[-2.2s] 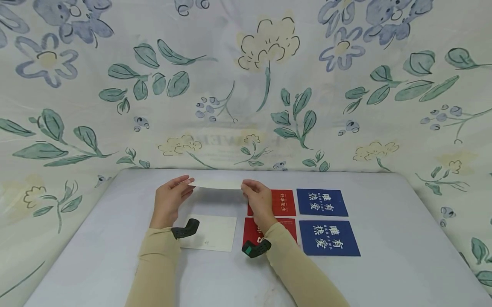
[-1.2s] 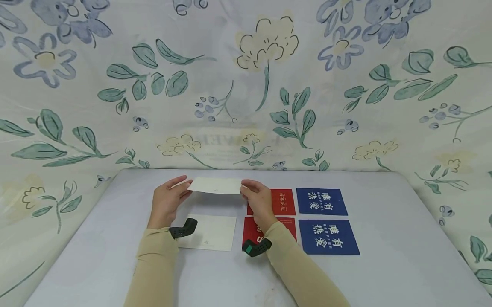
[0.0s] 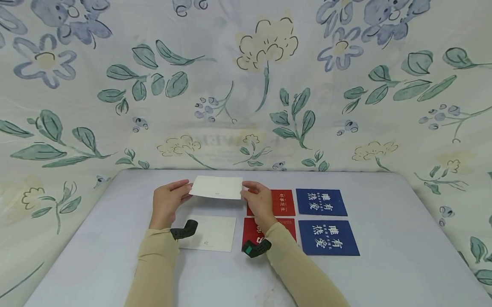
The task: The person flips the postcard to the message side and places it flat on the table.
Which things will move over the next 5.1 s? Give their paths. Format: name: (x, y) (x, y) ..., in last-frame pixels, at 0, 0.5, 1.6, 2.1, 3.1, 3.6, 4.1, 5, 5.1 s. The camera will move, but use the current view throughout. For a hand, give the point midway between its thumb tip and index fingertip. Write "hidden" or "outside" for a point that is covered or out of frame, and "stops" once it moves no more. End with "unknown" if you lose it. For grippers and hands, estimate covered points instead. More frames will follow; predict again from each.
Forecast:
white postcard: (217, 188) (217, 188) (217, 193) (217, 195) (216, 198) stops
left hand: (179, 183) (179, 184) (180, 191) stops
right hand: (230, 186) (231, 186) (228, 189) (228, 191) (225, 195) (225, 196) stops

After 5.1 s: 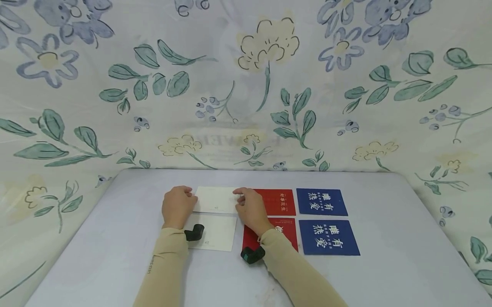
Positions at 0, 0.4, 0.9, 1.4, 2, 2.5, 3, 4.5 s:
left hand: (181, 193) (184, 190) (190, 188) (200, 187) (210, 187) (222, 190) (228, 192) (240, 202)
right hand: (223, 197) (220, 193) (221, 192) (240, 191) (260, 190) (270, 188) (273, 193) (271, 198)

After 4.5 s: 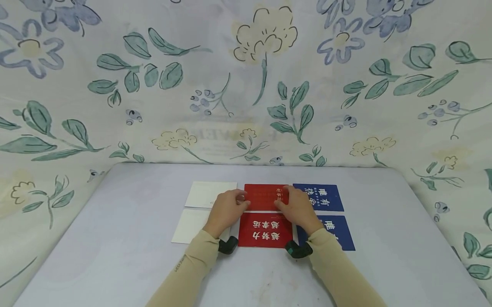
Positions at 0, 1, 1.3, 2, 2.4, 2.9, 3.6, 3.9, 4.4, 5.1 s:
red postcard with small lettering and white back: (267, 197) (265, 194) (264, 193) (264, 190) (262, 188) (262, 187) (262, 185) (262, 184) (262, 181) (262, 179)
left hand: (236, 198) (235, 197) (233, 196) (230, 192) (228, 191) (226, 189) (227, 187) stops
right hand: (267, 194) (270, 189) (272, 188) (274, 185) (273, 184) (274, 185) (274, 186) (273, 185) (271, 183) (272, 180)

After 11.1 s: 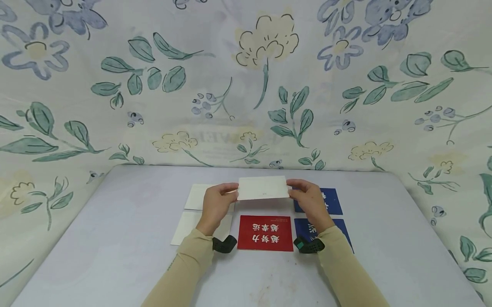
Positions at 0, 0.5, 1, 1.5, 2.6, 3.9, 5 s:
red postcard with small lettering and white back: (263, 188) (263, 190) (264, 192) (263, 194) (263, 196) stops
left hand: (226, 188) (227, 190) (228, 191) (228, 192) (229, 195) (231, 197) (232, 199)
right hand: (275, 186) (274, 189) (276, 189) (276, 191) (272, 194) (270, 199) (268, 200)

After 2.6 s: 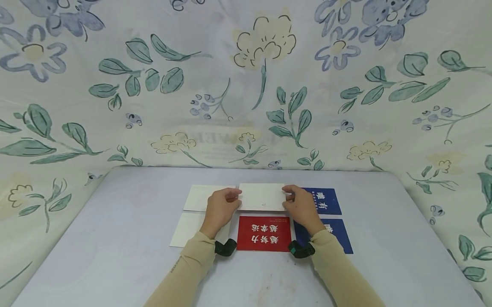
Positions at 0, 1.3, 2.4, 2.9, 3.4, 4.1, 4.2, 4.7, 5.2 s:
left hand: (228, 196) (229, 197) (231, 200) (231, 200) (230, 199) (231, 200) (229, 200) (224, 207) (225, 216)
right hand: (271, 195) (269, 199) (267, 200) (267, 200) (267, 199) (263, 195) (263, 195) (271, 206) (277, 215)

